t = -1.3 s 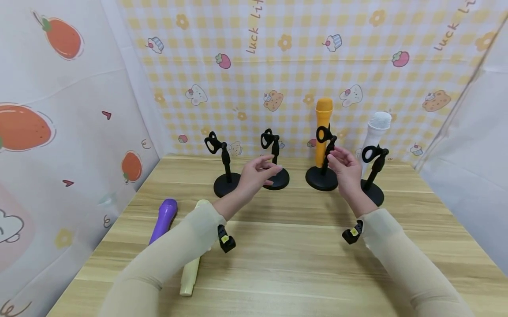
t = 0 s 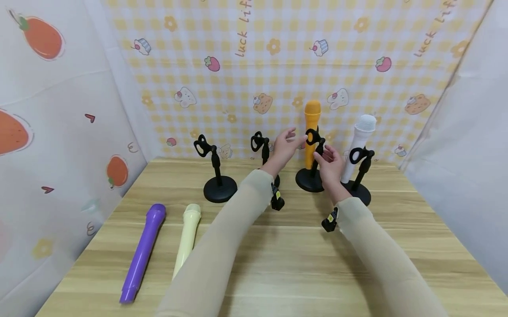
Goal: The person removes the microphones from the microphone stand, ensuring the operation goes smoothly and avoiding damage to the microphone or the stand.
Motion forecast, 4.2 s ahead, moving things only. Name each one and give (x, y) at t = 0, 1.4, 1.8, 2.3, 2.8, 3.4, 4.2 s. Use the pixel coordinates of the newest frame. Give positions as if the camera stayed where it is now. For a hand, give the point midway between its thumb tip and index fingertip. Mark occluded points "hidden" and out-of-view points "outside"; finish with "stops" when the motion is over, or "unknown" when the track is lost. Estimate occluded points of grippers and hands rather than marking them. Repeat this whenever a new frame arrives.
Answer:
orange toy microphone: (311, 135) (311, 134) (312, 134) (311, 134) (308, 134) (306, 136) (301, 142)
black microphone stand: (316, 161) (316, 161) (317, 161) (316, 161) (313, 161) (312, 163) (308, 170)
left hand: (299, 130) (310, 124) (309, 124) (308, 123) (305, 123) (303, 124) (298, 131)
right hand: (318, 148) (316, 148) (316, 148) (316, 147) (314, 148) (311, 151) (307, 159)

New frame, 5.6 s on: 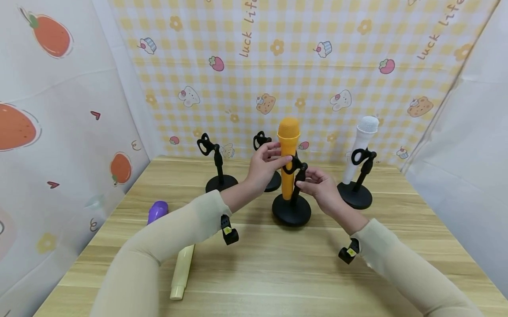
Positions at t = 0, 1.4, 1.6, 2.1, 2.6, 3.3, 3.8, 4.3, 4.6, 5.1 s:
orange toy microphone: (288, 158) (279, 172) stops
black microphone stand: (298, 188) (290, 201) stops
left hand: (285, 149) (275, 163) (274, 165) (273, 166) (274, 166) (274, 162) (276, 161) (276, 160) (277, 160) (276, 156)
right hand: (297, 178) (289, 191) stops

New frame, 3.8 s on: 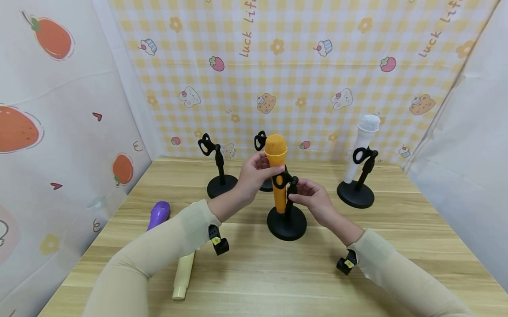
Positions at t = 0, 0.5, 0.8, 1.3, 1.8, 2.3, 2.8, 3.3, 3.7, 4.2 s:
orange toy microphone: (279, 173) (279, 173) (279, 173) (279, 170) (278, 170) (278, 166) (277, 161) (275, 158) (274, 155) (273, 154)
left hand: (277, 161) (277, 160) (278, 159) (277, 155) (277, 153) (275, 149) (275, 143) (271, 139) (269, 138) (268, 136)

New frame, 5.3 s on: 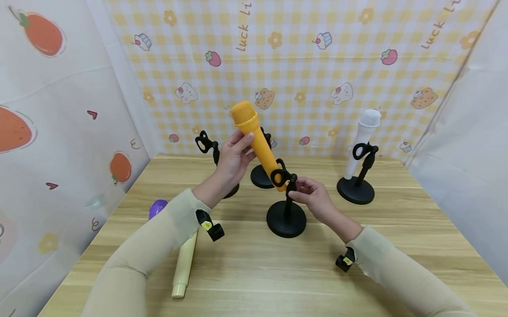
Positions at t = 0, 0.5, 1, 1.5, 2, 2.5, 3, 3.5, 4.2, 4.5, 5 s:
orange toy microphone: (261, 146) (258, 146) (255, 144) (251, 143) (248, 144) (244, 146) (233, 153) (237, 165) (239, 175) (240, 177) (239, 184)
left hand: (250, 128) (247, 128) (241, 127) (238, 126) (232, 126) (226, 127) (217, 131) (225, 142) (229, 150) (230, 153) (231, 159)

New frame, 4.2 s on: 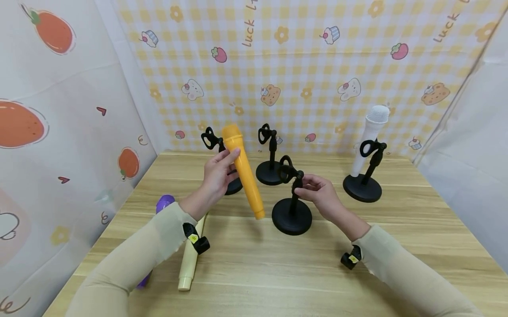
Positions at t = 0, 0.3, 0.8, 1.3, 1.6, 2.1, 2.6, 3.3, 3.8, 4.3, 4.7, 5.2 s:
orange toy microphone: (245, 172) (245, 174) (244, 181) (245, 189) (245, 195) (243, 203) (241, 210) (239, 217) (237, 222) (236, 226) (236, 230) (237, 232)
black microphone stand: (295, 195) (295, 195) (295, 195) (295, 195) (297, 192) (300, 183) (305, 172) (308, 158) (309, 152) (312, 149) (314, 147) (315, 147)
left hand: (235, 147) (235, 150) (236, 156) (238, 164) (239, 169) (237, 176) (235, 181) (234, 187) (235, 192) (234, 196) (235, 200) (236, 204)
right hand: (294, 186) (294, 186) (294, 186) (294, 186) (296, 182) (300, 173) (307, 161) (309, 145) (309, 138) (311, 134) (313, 131) (314, 132)

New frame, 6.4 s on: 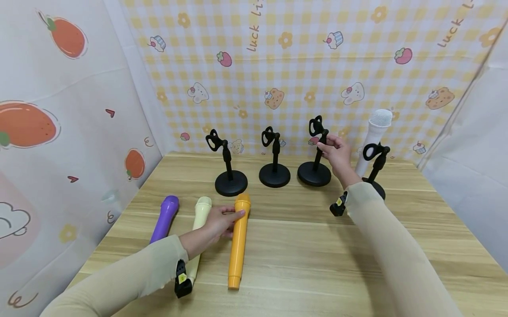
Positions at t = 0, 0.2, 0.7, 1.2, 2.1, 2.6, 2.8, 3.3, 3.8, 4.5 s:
left hand: (239, 212) (239, 213) (238, 213) (240, 213) (241, 214) (240, 213) (239, 213) (238, 213) (236, 209) (233, 200)

